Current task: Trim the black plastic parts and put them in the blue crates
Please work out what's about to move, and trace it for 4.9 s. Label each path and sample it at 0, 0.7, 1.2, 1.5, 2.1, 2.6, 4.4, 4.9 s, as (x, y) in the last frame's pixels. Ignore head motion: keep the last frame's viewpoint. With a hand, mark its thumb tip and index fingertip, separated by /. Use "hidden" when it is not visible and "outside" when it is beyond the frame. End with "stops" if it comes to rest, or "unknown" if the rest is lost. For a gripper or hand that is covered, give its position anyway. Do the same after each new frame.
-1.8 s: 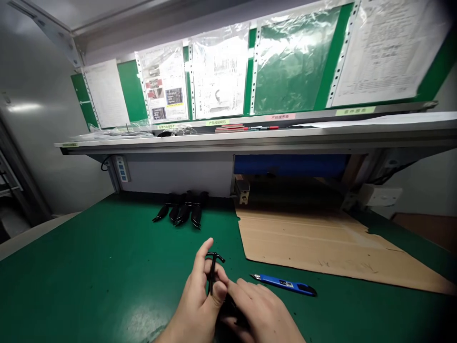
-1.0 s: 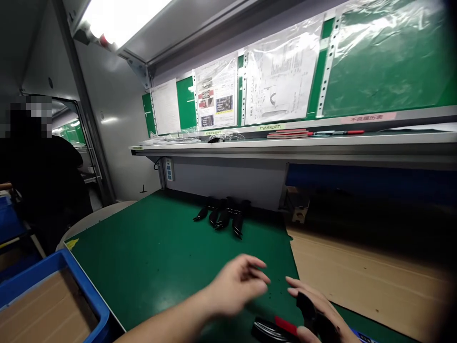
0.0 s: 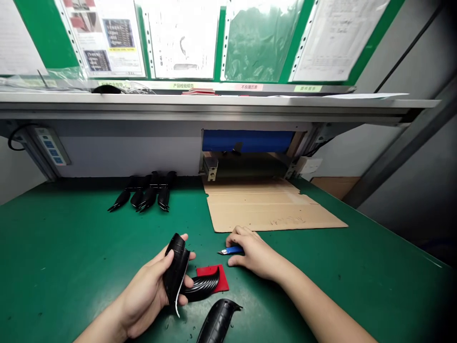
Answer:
blue utility knife: (237, 251) (234, 256) (240, 256) (237, 260) (236, 256) (241, 260) hidden outside
curved black plastic part: (176, 272) (185, 297) (190, 303) (190, 306) (188, 290) (188, 290) outside outside
left hand: (176, 249)/(183, 239) (196, 276)/(205, 297) (198, 283)/(200, 309) (197, 286)/(199, 312) (191, 267)/(200, 279) (191, 274)/(200, 277) unknown
right hand: (227, 253)/(231, 249) (207, 278)/(207, 267) (200, 285)/(214, 275) (202, 289)/(216, 287) (203, 291)/(209, 266) (198, 282)/(215, 281) outside outside

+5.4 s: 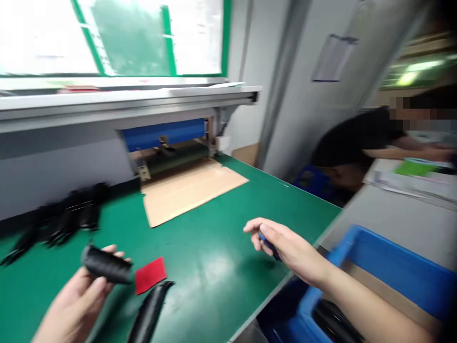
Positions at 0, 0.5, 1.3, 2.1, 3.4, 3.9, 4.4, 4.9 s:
blue utility knife: (269, 245) (133, 228) (151, 232) (125, 254) (132, 248) (143, 245) (147, 247) (149, 240)
curved black plastic part: hidden (78, 272) (89, 276) (85, 273) (69, 287) (55, 292) (56, 294) (64, 294)
curved black plastic part: (149, 313) (149, 313) (149, 313) (149, 313) (115, 269) (104, 270) stops
right hand: (256, 228)/(244, 231) (100, 270)/(114, 246) (109, 276)/(137, 264) (114, 255)/(131, 270) (114, 261)/(112, 251) (100, 282)/(123, 261) (101, 275)/(131, 271) (100, 277)/(131, 262)

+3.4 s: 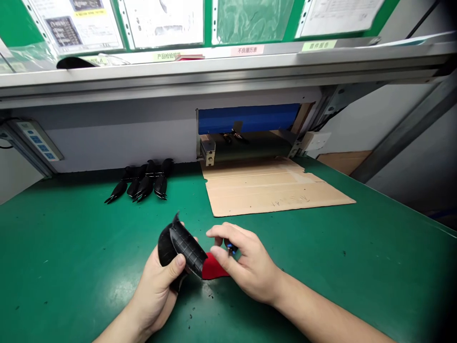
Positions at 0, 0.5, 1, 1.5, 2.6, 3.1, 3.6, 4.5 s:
blue utility knife: (230, 246) (235, 245) (240, 249) (243, 243) (232, 264) (219, 267) (224, 269) (228, 264)
curved black plastic part: (166, 253) (156, 252) (156, 254) (160, 256) (170, 259) (171, 262) (170, 268) (168, 271)
curved black plastic part: (188, 248) (179, 244) (180, 246) (178, 243) (191, 231) (175, 255) (174, 260) (171, 261)
left hand: (185, 251)/(183, 234) (176, 248)/(169, 227) (176, 248)/(172, 232) (175, 246)/(169, 227) (162, 238)/(177, 235) (153, 237)/(167, 237) (150, 239)/(164, 243) (148, 242)/(163, 249)
right hand: (212, 252)/(206, 238) (201, 270)/(204, 248) (201, 262)/(213, 263) (203, 266)/(211, 252) (206, 258)/(205, 260) (192, 269)/(203, 269) (199, 270)/(200, 274) (212, 275)/(198, 276)

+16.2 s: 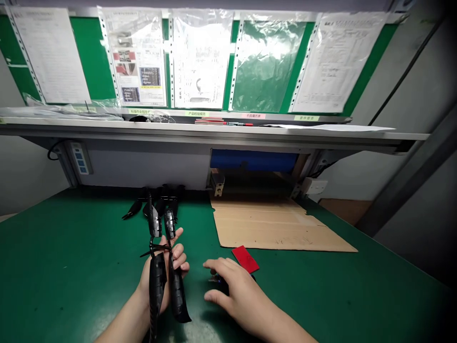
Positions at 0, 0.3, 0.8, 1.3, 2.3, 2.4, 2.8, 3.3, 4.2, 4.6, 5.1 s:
blue utility knife: (221, 281) (227, 289) stops
red sanding pad: (246, 259) (239, 251) (235, 246) (235, 246) (223, 259) (231, 256) (247, 245) (226, 259) (225, 251) (233, 257) (241, 253)
runner with four black parts: (162, 248) (164, 252) (171, 262) (179, 266) (190, 275) (189, 276) (185, 273) (192, 284) (191, 280) (192, 282) (198, 286)
left hand: (169, 237)/(181, 229) (176, 242)/(193, 238) (190, 256)/(210, 252) (192, 260)/(210, 255) (203, 269)/(196, 299) (202, 268)/(194, 300) (204, 273)/(217, 271) (200, 275)/(203, 302) (201, 271)/(209, 288) (201, 271)/(210, 289) (208, 272)/(218, 276)
right hand: (205, 304)/(202, 273) (236, 258)/(237, 243) (240, 239)/(232, 236) (239, 242)/(229, 240) (220, 282)/(212, 268) (228, 270)/(223, 254) (244, 258)/(242, 242) (222, 281)/(211, 267) (227, 269)/(217, 256) (226, 262)/(221, 262) (229, 261)/(222, 264)

